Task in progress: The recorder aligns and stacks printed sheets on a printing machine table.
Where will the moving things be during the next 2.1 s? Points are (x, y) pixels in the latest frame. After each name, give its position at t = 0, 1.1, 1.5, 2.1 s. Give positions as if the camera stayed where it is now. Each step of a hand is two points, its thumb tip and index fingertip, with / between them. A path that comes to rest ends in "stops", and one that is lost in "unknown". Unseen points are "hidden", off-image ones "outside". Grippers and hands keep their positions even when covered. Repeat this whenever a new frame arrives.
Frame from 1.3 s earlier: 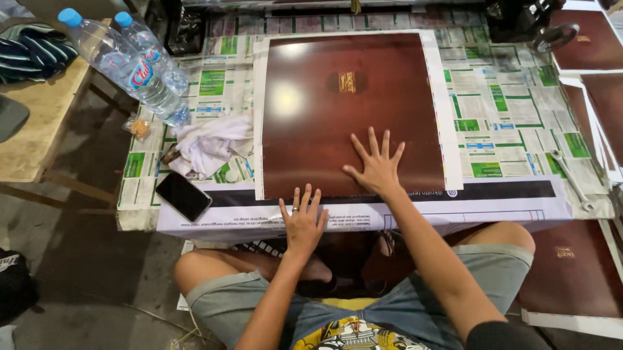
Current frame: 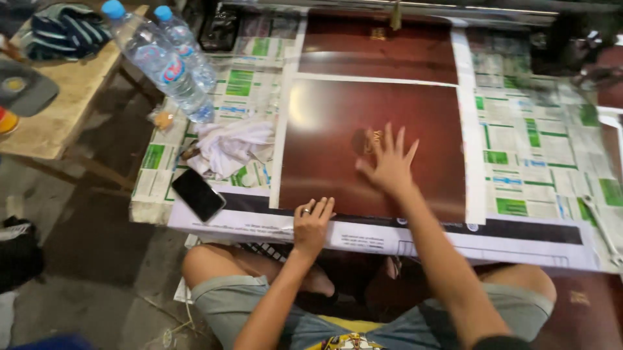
maroon printed sheet with gold logo: (373, 146) (379, 102) (381, 75) (377, 52)
left hand: (335, 215)/(332, 198) (345, 236)/(335, 213) (345, 235)/(336, 214) (343, 231)/(336, 212)
right hand: (357, 166)/(372, 132) (358, 185)/(372, 153) (360, 147)/(374, 116) (359, 119)/(372, 90)

